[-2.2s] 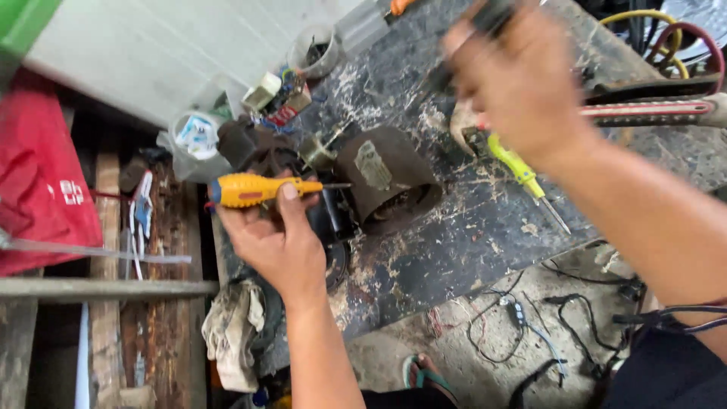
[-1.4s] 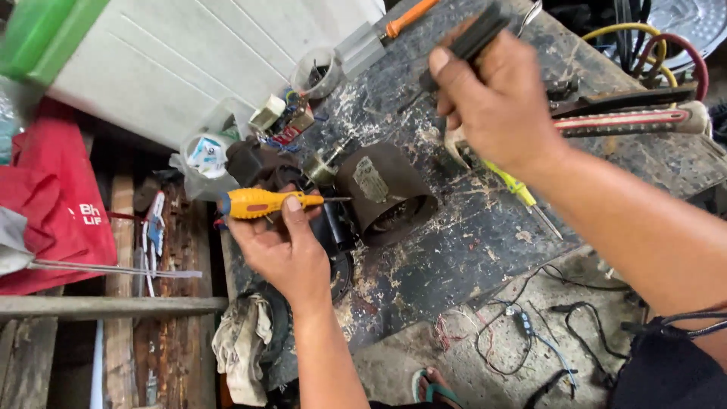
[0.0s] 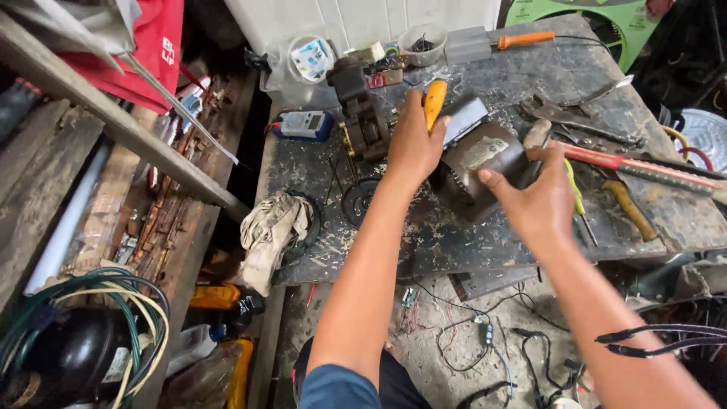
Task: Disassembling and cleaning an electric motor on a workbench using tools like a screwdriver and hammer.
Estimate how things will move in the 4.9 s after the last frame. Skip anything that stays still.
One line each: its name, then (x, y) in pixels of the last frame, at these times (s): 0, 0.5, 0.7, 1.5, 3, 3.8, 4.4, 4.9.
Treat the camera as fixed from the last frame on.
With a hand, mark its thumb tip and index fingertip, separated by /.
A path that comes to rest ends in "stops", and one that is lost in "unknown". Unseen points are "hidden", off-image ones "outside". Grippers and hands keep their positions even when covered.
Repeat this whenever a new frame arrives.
yellow-handled screwdriver: (433, 106) (385, 106) (393, 113) (429, 150) (433, 168) (416, 157) stops
black-handled screwdriver: (534, 166) (577, 176) (594, 186) (530, 194) (509, 202) (498, 208) (532, 195) (566, 196)
left hand: (445, 114)/(424, 100) (408, 101)/(387, 87) (409, 106)/(385, 91) (454, 154)/(427, 138) (455, 169)/(433, 152) (439, 157)/(417, 145) (442, 153)/(419, 141) (435, 152)/(410, 139)
right hand: (483, 173)/(523, 156) (572, 198)/(576, 170) (587, 194)/(588, 178) (531, 207)/(540, 203) (518, 212)/(514, 201) (510, 218)/(512, 215) (530, 206)/(530, 208) (553, 204)/(555, 195)

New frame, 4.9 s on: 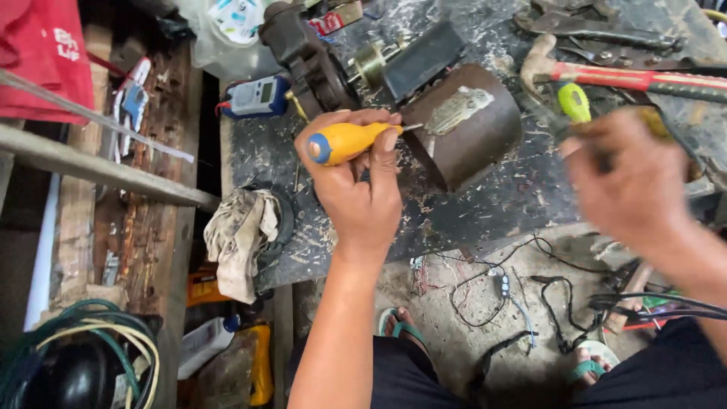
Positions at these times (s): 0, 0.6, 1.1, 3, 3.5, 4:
yellow-handled screwdriver: (357, 139) (360, 145) (373, 143) hidden (357, 180) (357, 180)
black-handled screwdriver: (579, 142) (525, 178) (558, 129) (555, 138) stops
brown cylindrical motor housing with copper windings: (463, 125) (463, 125) (463, 125) (484, 121) (482, 125) (468, 141)
left hand: (385, 132)/(347, 121) (388, 145)/(352, 125) (387, 147)/(367, 126) (460, 192)/(406, 100) (470, 170)/(414, 97) (454, 163)/(423, 88)
right hand: (562, 155)/(565, 142) (539, 172)/(543, 163) (566, 145)/(560, 125) unknown

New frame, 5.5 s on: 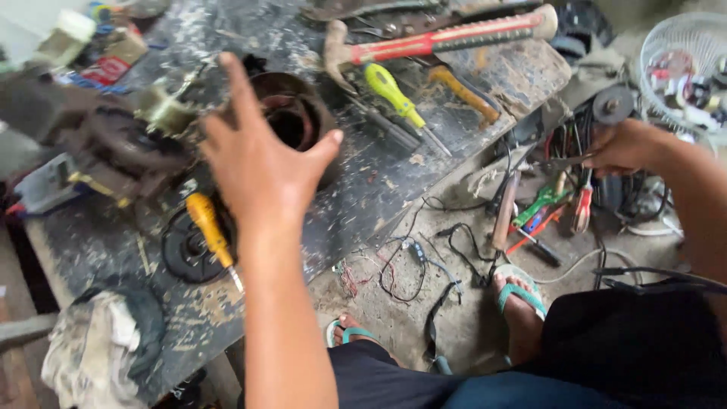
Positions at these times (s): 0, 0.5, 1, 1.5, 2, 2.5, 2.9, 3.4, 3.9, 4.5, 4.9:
brown cylindrical motor housing with copper windings: (284, 125) (279, 143) (275, 145) (270, 143) (277, 136) (277, 141) (273, 135) (273, 139) stops
paintbrush with red-tipped handle: (577, 160) (525, 21) (351, 129) (255, 144) (252, 38) (276, 34) (259, 19) (278, 60) (290, 49) (304, 34) (308, 74)
left hand: (337, 135)/(216, 56) (285, 186)/(208, 132) (323, 197)/(191, 145) (316, 198)/(180, 153) (314, 197)/(181, 155) (315, 198)/(176, 154) (312, 202)/(173, 158) (312, 200)/(177, 152) (312, 199)/(180, 152) (314, 199)/(183, 154) (318, 200)/(190, 148)
right hand: (586, 164)/(595, 167) (564, 5)/(549, 26) (344, 135)/(348, 129) (251, 153)/(258, 133) (207, 39)/(222, 43) (267, 77)/(280, 78) outside/(234, 7) (279, 81)/(288, 93) (271, 20)/(273, 27) (280, 15)/(282, 7) (296, 84)/(311, 78)

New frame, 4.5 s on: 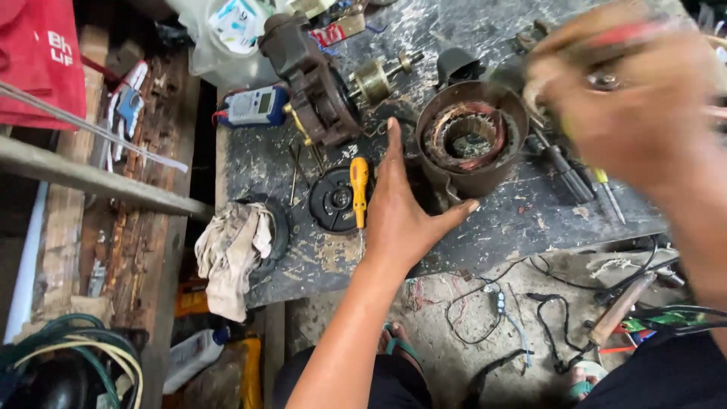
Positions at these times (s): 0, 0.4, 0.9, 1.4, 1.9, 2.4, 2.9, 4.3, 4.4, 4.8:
paintbrush with red-tipped handle: (562, 57) (529, 92) (582, 66) (527, 97) (539, 101) (550, 96) (511, 125) (479, 123) (512, 103) (542, 69)
right hand: (553, 35)/(555, 28) (516, 97)/(526, 97) (538, 70)/(542, 78) (503, 122)/(517, 132) (514, 102)/(517, 112) (512, 119)/(516, 135) (487, 146)/(486, 143) (456, 145)/(465, 154) (470, 134)/(478, 150) (465, 93)/(470, 86)

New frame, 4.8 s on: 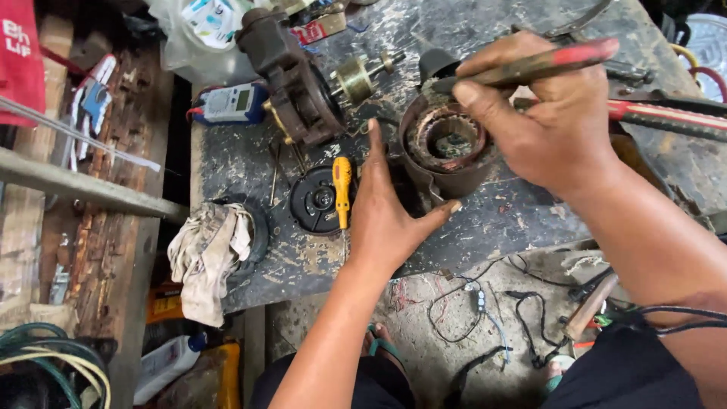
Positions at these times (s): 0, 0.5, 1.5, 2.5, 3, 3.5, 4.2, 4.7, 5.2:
brown cylindrical motor housing with copper windings: (449, 142) (438, 141) (443, 145) (443, 146) (446, 146) (445, 148) (445, 126) (444, 148) (449, 159)
paintbrush with red-tipped handle: (517, 72) (446, 92) (386, 27) (491, 22) (471, 85) (584, 119) (607, 117) (565, 129) (537, 135)
left hand: (454, 208)/(364, 125) (451, 201)/(365, 124) (348, 168)/(301, 129) (404, 195)/(371, 144) (399, 189)/(379, 150) (460, 211)/(370, 125) (428, 143)/(358, 125) (380, 148)/(382, 162) (385, 148)/(380, 162)
right hand: (443, 95)/(448, 88) (429, 123)/(469, 152) (382, 35)/(390, 31) (466, 15)/(472, 14) (447, 107)/(454, 99) (566, 112)/(576, 101) (581, 106)/(575, 94) (551, 134)/(547, 117) (518, 155)/(513, 138)

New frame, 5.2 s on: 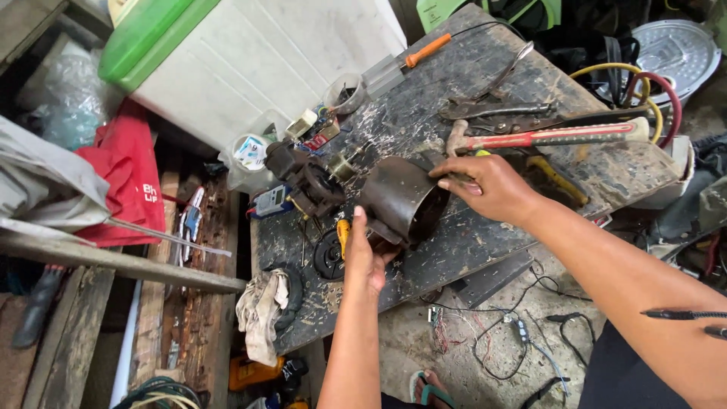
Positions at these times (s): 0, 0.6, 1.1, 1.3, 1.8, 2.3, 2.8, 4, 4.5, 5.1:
brown cylindrical motor housing with copper windings: (403, 202) (393, 207) (387, 199) (376, 192) (378, 188) (373, 184) (375, 185) (373, 186) (374, 190) (373, 193)
paintbrush with red-tipped handle: (452, 172) (446, 186) (483, 189) (470, 195) (415, 184) (405, 179) (393, 204) (397, 190) (456, 170) hidden
left hand: (353, 205)/(365, 215) (408, 246)/(339, 216) (382, 222)/(345, 199) (356, 207)/(345, 195) (348, 200)/(340, 192) (342, 200)/(342, 195) (346, 201)/(343, 194) (345, 202)/(344, 194) (347, 204)/(340, 195) (364, 211)/(345, 196)
right hand: (443, 188)/(436, 178) (435, 192)/(423, 183) (476, 186)/(468, 179) (466, 196)/(469, 187) (419, 196)/(416, 183) (409, 196)/(405, 184) (404, 212)/(395, 205) (405, 195)/(399, 183) (456, 178)/(455, 168) (384, 178)/(383, 176)

